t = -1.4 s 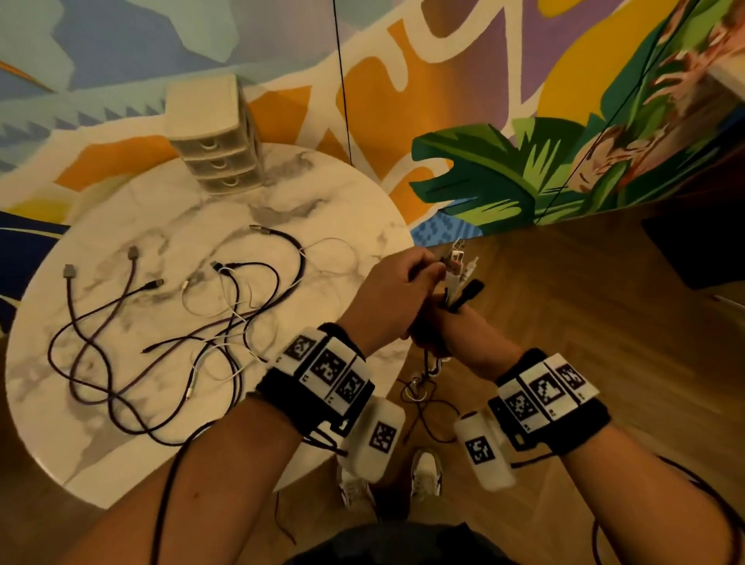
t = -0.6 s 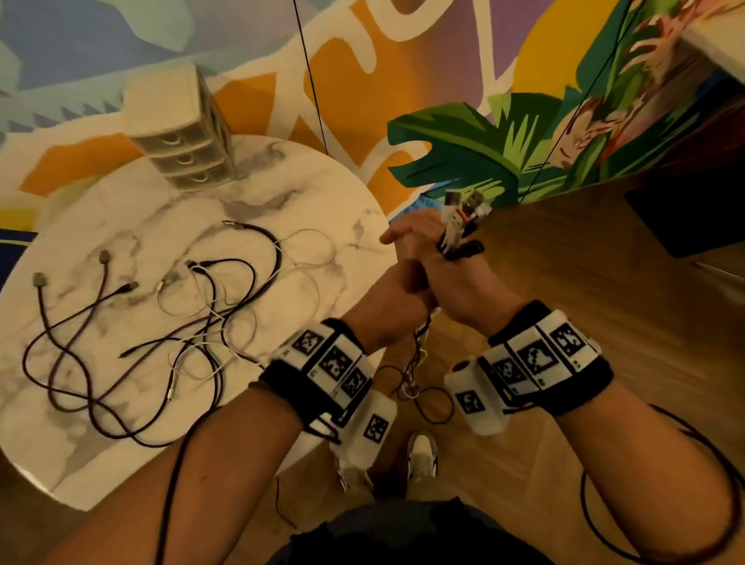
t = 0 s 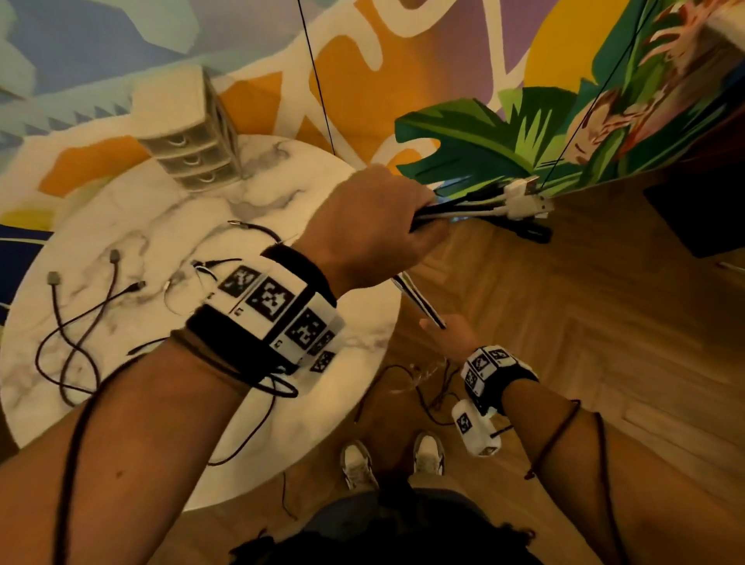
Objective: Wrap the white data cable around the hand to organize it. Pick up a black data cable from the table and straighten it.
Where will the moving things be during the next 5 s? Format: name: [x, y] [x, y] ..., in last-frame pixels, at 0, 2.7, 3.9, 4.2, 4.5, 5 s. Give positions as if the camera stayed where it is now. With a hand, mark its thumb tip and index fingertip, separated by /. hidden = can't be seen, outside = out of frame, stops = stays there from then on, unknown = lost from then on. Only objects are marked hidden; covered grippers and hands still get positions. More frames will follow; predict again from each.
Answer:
bundle of black and white cables: [448, 211] [441, 290] [326, 280] [335, 270] [341, 270] [297, 259]
black data cable: [215, 266] [215, 266] [150, 408] [169, 373] [15, 225] [96, 344]
left hand: [450, 205]/[410, 234] [364, 311]/[358, 291] [274, 393]/[270, 355] [261, 374]/[264, 375] [128, 270]/[146, 300] [256, 325]/[258, 335]
right hand: [421, 321]/[439, 339] [407, 292]/[383, 301] [298, 287]/[307, 312] [307, 275]/[309, 298] [314, 274]/[295, 305] [261, 261]/[251, 301]

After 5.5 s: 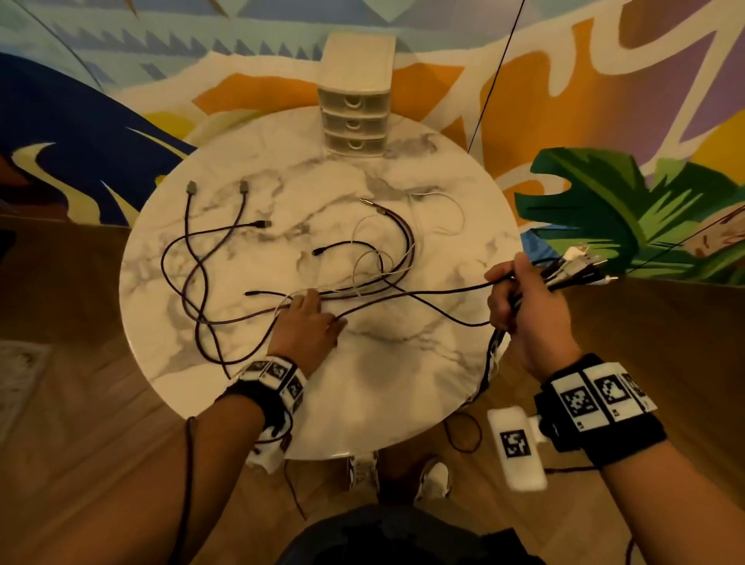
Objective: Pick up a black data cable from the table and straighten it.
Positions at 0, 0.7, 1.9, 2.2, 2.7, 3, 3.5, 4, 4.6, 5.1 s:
bundle of black and white cables: [559, 273] [581, 301] [557, 322] [578, 326] [724, 328] [727, 354] [569, 303] [652, 286] outside [734, 368]
black data cable: [419, 292] [448, 301] [409, 266] [419, 268] [512, 335] [522, 347] [493, 334] [463, 281] [544, 329] [547, 312]
left hand: [342, 325]/[329, 332] [351, 311]/[349, 323] [544, 314]/[554, 320] [569, 315]/[582, 316] [454, 342]/[475, 311] [454, 329]/[448, 325] [471, 343]/[472, 341] [346, 260]/[346, 263] [439, 380]/[412, 386] [421, 277]/[414, 303]
right hand: [523, 254]/[490, 279] [554, 284]/[521, 298] [503, 319]/[521, 355] [521, 311]/[511, 337] [637, 294]/[623, 338] [646, 321]/[638, 368] [528, 296]/[497, 321] [601, 267]/[559, 285] [709, 269]/[668, 276] [687, 337]/[662, 343]

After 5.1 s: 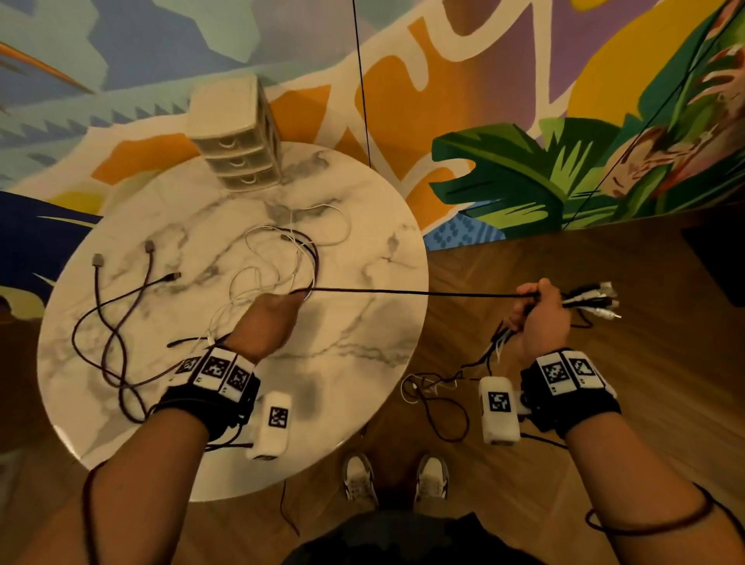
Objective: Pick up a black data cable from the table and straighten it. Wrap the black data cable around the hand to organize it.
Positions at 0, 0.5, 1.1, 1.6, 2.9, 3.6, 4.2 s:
bundle of black and white cables: [580, 298] [593, 260] [664, 271] [657, 258] [595, 166] [581, 274] [479, 369]
black data cable: [413, 292] [421, 324] [530, 241] hidden hidden hidden hidden
left hand: [299, 290]/[297, 316] [334, 372]/[318, 376] [502, 290]/[500, 320] [615, 324]/[620, 296] [650, 154]/[624, 192] [554, 317]/[561, 295] [518, 286]/[503, 289]
right hand: [543, 281]/[519, 293] [553, 239]/[527, 258] [616, 251]/[560, 283] [607, 236]/[561, 267] [500, 354]/[502, 362] [532, 263]/[493, 287] [452, 333]/[445, 328]

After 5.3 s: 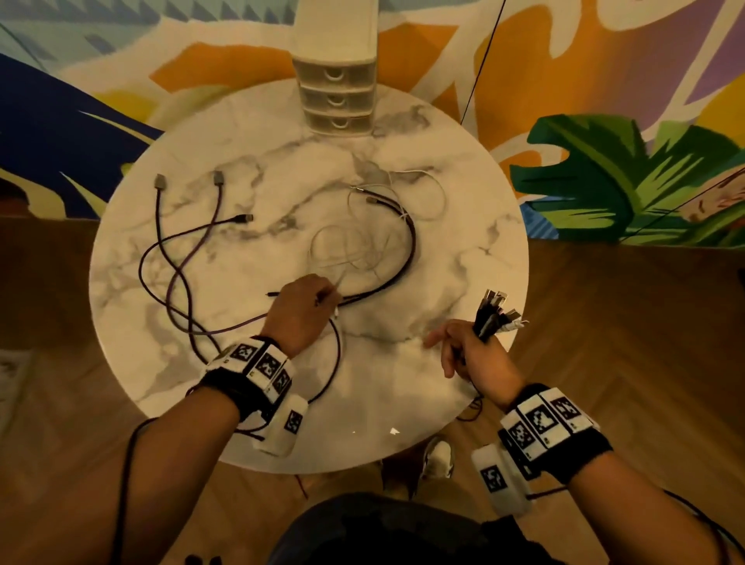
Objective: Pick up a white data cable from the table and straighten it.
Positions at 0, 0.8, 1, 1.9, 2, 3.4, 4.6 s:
bundle of black and white cables: [489, 320] [539, 281] [536, 279] [564, 305] [552, 308] [624, 298] [649, 270]
white data cable: [349, 254] [375, 260] [460, 279] [496, 339] [489, 344] [446, 277] [483, 300]
left hand: [334, 295]/[330, 307] [285, 277]/[272, 261] [405, 275]/[420, 227] [472, 296]/[494, 299] [479, 291]/[488, 294] [482, 336]/[488, 302] [415, 323]/[413, 333]
right hand: [455, 322]/[429, 342] [489, 282]/[483, 309] [481, 280]/[479, 318] [508, 293]/[488, 320] [498, 297]/[480, 329] [556, 271]/[542, 339] [601, 247]/[546, 260]

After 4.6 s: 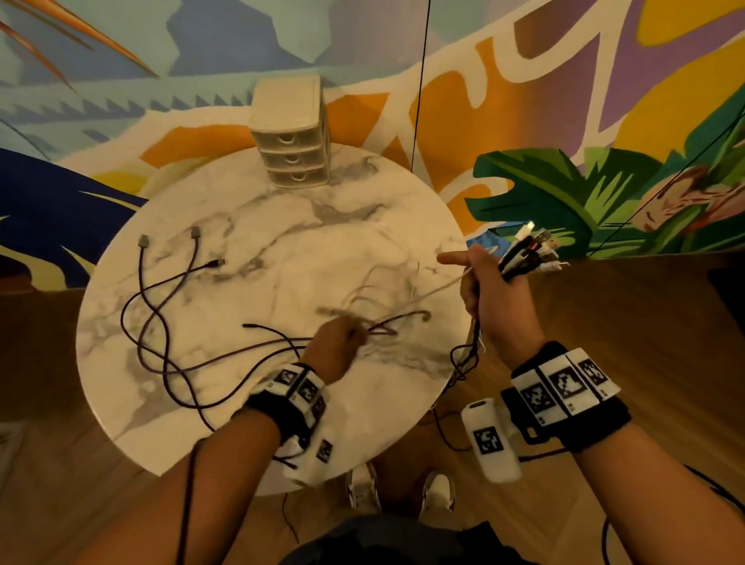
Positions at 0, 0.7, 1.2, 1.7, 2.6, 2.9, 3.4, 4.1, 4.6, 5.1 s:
bundle of black and white cables: [518, 257] [559, 272] [491, 265] [501, 258] [539, 292] [553, 293] [672, 300] outside outside outside
white data cable: [407, 303] [360, 235] [369, 280] [410, 296] [350, 262] [471, 300] [470, 279] [655, 255] [696, 402] [632, 339]
left hand: [362, 334]/[362, 343] [255, 221]/[274, 242] [363, 224]/[348, 228] [366, 319]/[372, 312] [465, 266]/[457, 260] [461, 292]/[447, 291] [343, 268]/[340, 278] [556, 247]/[552, 272] [694, 383]/[692, 390] [616, 274]/[589, 286]
right hand: [480, 244]/[442, 260] [532, 247]/[484, 260] [425, 253]/[410, 329] [462, 237]/[442, 224] [508, 262]/[461, 273] [515, 281]/[481, 299] [636, 287]/[599, 304] outside/[732, 353] outside/[736, 355] outside

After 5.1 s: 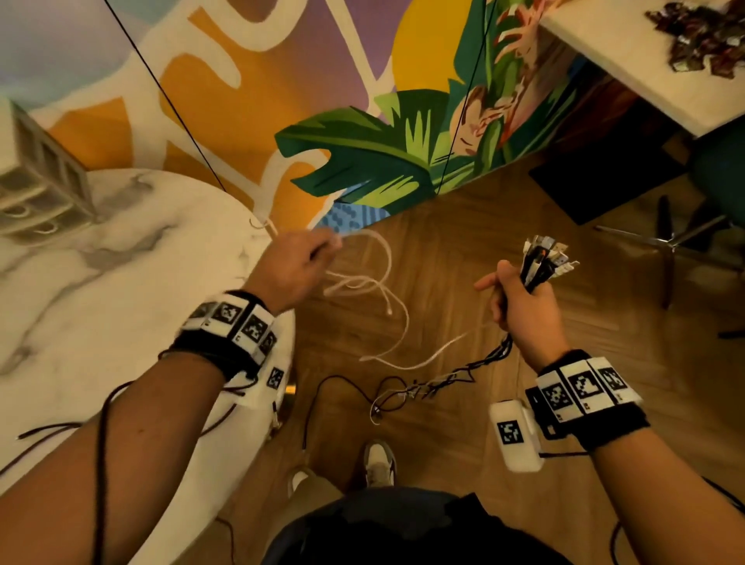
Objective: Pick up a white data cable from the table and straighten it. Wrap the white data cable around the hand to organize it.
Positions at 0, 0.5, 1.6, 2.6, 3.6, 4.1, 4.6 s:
bundle of black and white cables: [539, 266] [514, 247] [398, 183] [407, 132] [405, 224] [328, 194] [409, 236]
white data cable: [384, 291] [417, 376] [371, 343] [397, 375] [414, 344] [388, 377] [404, 380]
left hand: [341, 238]/[339, 254] [472, 322]/[477, 259] [390, 179]/[362, 193] [441, 138]/[422, 172] [429, 230]/[422, 237] [344, 182]/[333, 221] [427, 250]/[421, 277]
right hand: [505, 259]/[478, 287] [474, 237]/[449, 275] [401, 321]/[409, 343] [409, 345]/[416, 353] [425, 301]/[436, 233] [424, 290]/[434, 320] [421, 301]/[394, 270]

